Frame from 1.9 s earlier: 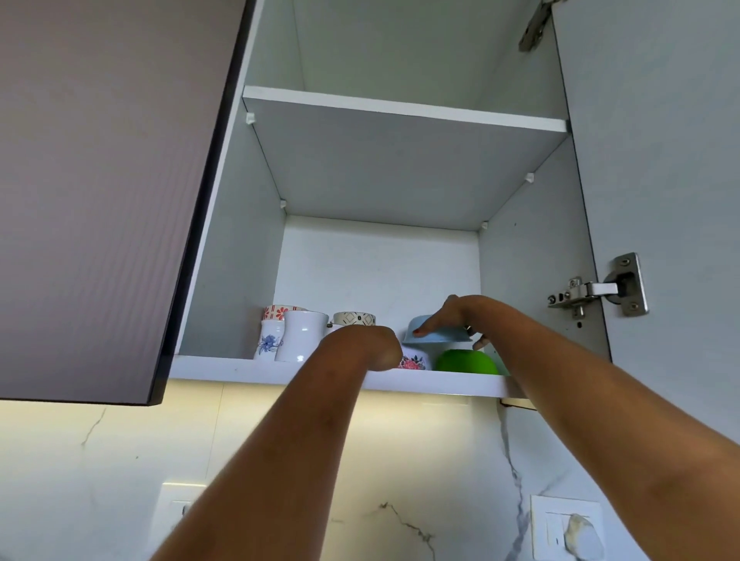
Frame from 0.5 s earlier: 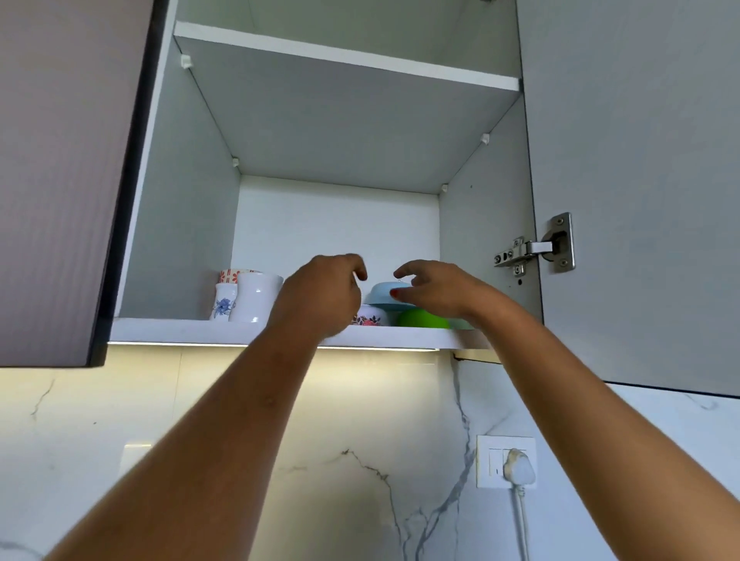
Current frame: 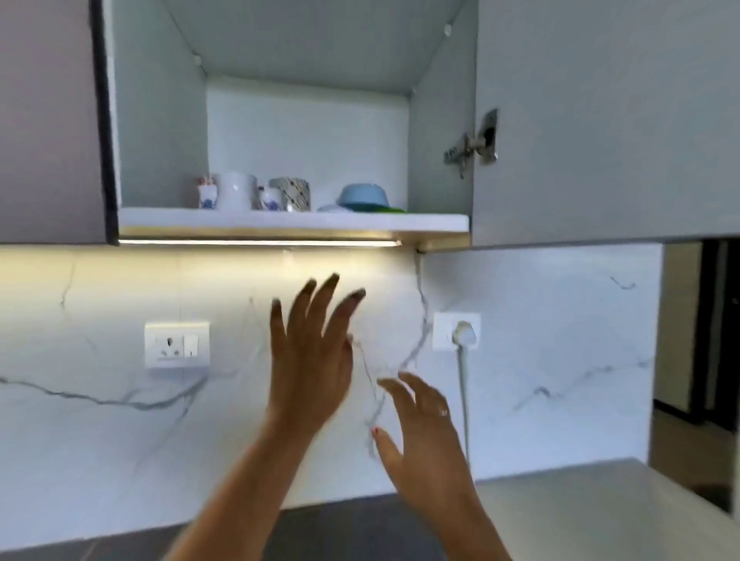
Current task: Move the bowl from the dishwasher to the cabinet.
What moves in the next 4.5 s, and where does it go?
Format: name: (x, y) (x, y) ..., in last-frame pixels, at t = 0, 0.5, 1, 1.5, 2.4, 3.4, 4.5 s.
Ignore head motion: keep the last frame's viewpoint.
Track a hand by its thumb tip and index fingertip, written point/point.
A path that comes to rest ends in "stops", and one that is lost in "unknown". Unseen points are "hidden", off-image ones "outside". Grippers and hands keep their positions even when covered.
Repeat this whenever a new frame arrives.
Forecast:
left hand: (342, 338)/(352, 290) outside unknown
right hand: (370, 422)/(377, 370) outside unknown

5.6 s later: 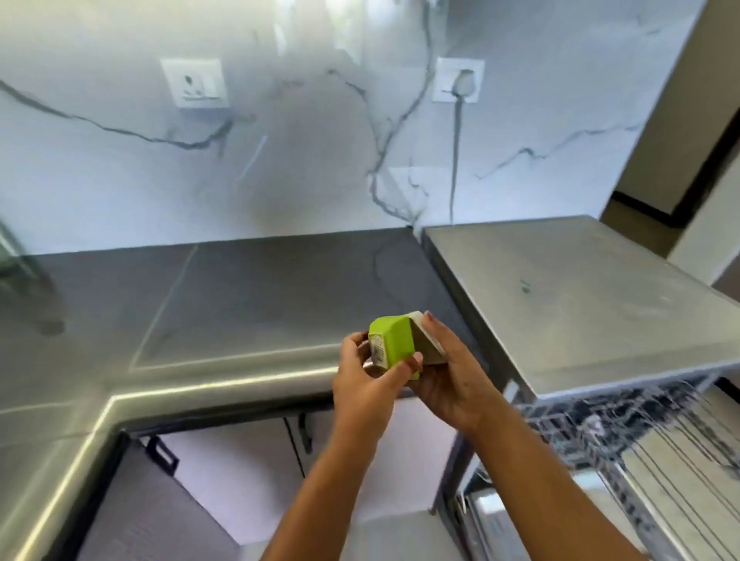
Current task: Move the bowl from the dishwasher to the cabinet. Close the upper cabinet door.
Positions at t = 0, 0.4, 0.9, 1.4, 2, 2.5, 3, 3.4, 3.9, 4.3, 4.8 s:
small green square bowl: (392, 341) (263, 226) outside outside outside outside outside outside outside stops
small white square bowl: (424, 338) (306, 244) outside outside outside outside outside outside outside stops
left hand: (419, 355)/(387, 332) (296, 238)/(265, 220) outside outside outside outside outside outside outside outside outside
right hand: (424, 319)/(388, 331) (296, 215)/(277, 235) outside outside outside outside outside outside outside outside outside

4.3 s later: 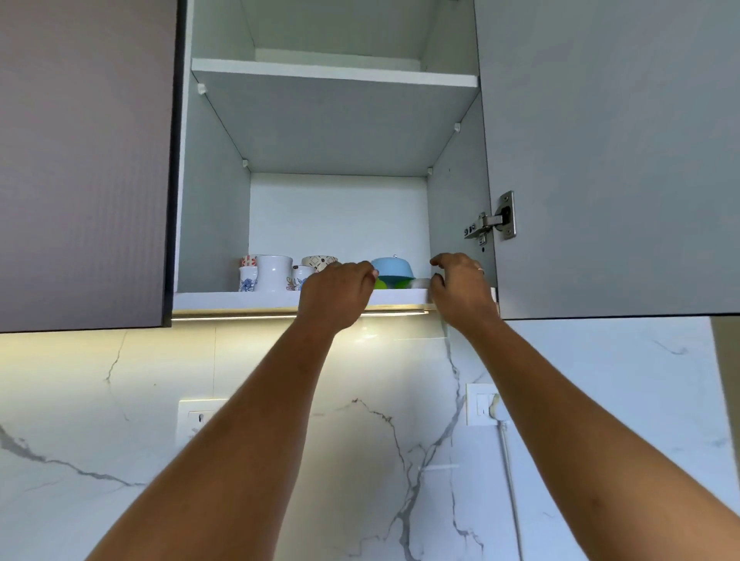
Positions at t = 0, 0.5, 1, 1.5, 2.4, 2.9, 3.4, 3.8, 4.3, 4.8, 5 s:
cabinet door with a paper drawing: (619, 127) (619, 127) (619, 127) outside hidden outside outside (282, 46) (232, 90) stops
left hand: (372, 265)/(371, 271) (349, 339)/(359, 299) (548, 267)/(556, 259) unknown
right hand: (440, 272)/(434, 260) (427, 351)/(431, 294) (613, 243)/(607, 155) unknown

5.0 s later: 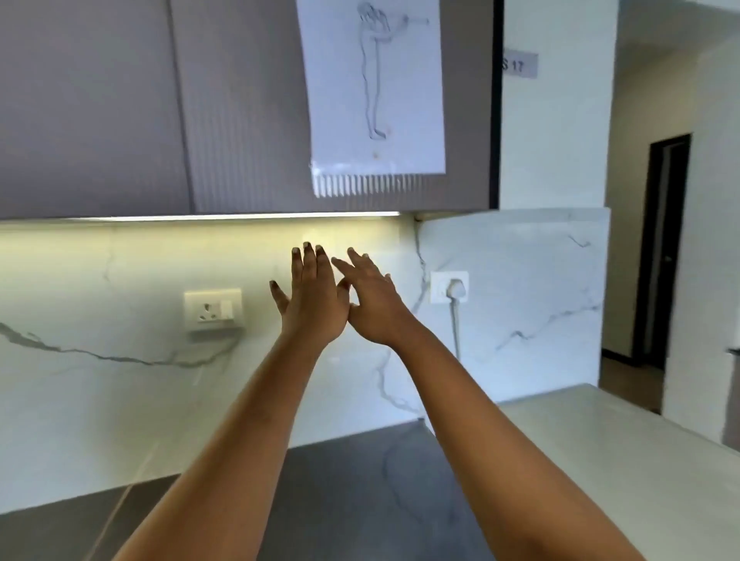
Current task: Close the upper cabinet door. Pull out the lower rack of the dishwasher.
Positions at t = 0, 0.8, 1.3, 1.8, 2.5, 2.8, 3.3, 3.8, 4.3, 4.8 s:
upper dishwasher wire rack: hidden outside outside outside outside outside outside outside (520, 507) (520, 507)
left hand: (341, 278)/(316, 243) outside outside outside outside outside outside outside outside outside
right hand: (346, 299)/(333, 254) outside outside outside outside outside outside outside outside outside

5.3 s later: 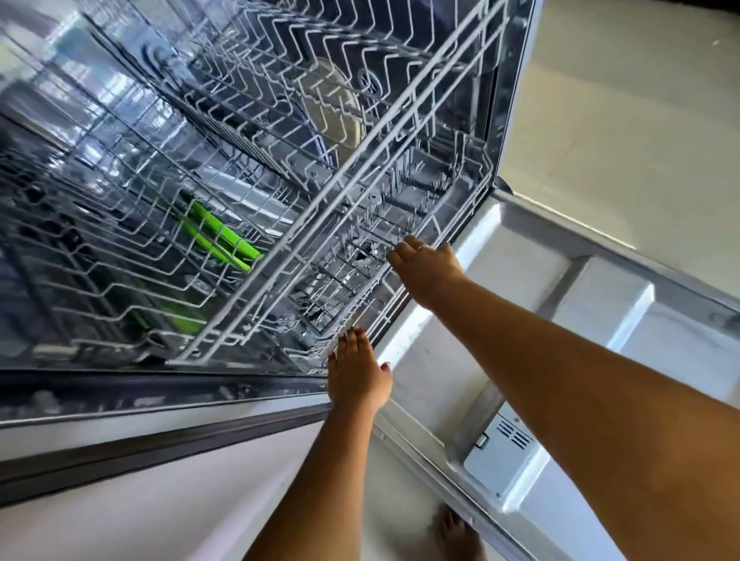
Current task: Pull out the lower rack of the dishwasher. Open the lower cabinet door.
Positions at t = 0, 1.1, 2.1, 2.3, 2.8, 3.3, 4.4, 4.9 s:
lower dishwasher wire rack: (318, 249) (440, 323) (550, 385) (563, 390) (563, 374) stops
mauve cabinet door with black handle: (150, 509) (150, 509) (150, 509) (150, 509) (150, 509) (150, 509) (150, 509) (120, 504)
left hand: (384, 356)/(351, 321) (527, 499)/(478, 429) outside outside outside outside outside unknown
right hand: (412, 277)/(388, 241) (569, 389)/(529, 337) outside/(734, 464) outside outside outside/(672, 557) outside unknown

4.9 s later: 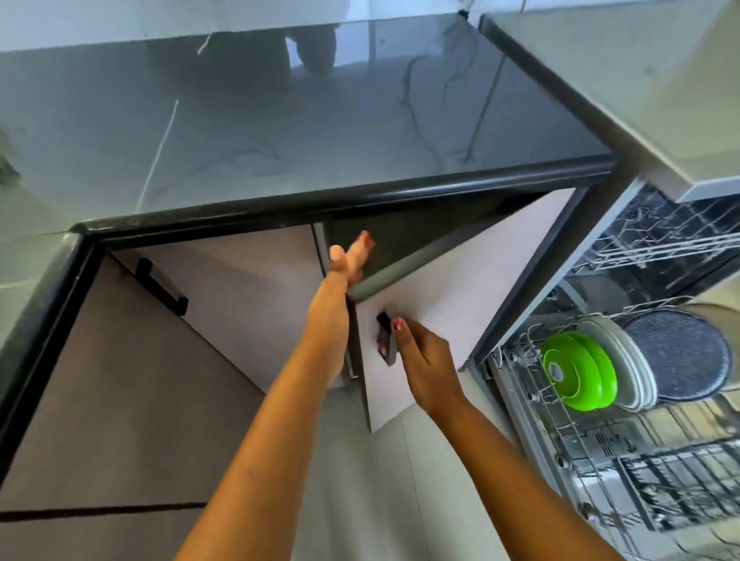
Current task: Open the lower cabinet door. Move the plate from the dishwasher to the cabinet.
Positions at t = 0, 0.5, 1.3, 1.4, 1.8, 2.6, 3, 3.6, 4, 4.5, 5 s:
mauve cabinet door with black handle: (451, 295) (500, 332) (568, 321) (573, 320) (578, 298) (655, 347) stops
white plate: (636, 362) (636, 362) (636, 362) (636, 362) (636, 362) (636, 362) (636, 362) (636, 362) (636, 362) (628, 349) (678, 376)
left hand: (350, 241)/(372, 234) (584, 342)/(564, 281) outside outside outside outside outside (718, 451)/(691, 437) (660, 396)/(638, 387) (647, 379)/(624, 375) (651, 388)/(625, 372)
right hand: (390, 323)/(376, 332) (553, 404)/(530, 438) outside outside outside/(718, 403) outside outside (727, 470)/(706, 449) (687, 402)/(675, 390) (648, 382)/(651, 374) (709, 375)/(702, 376)

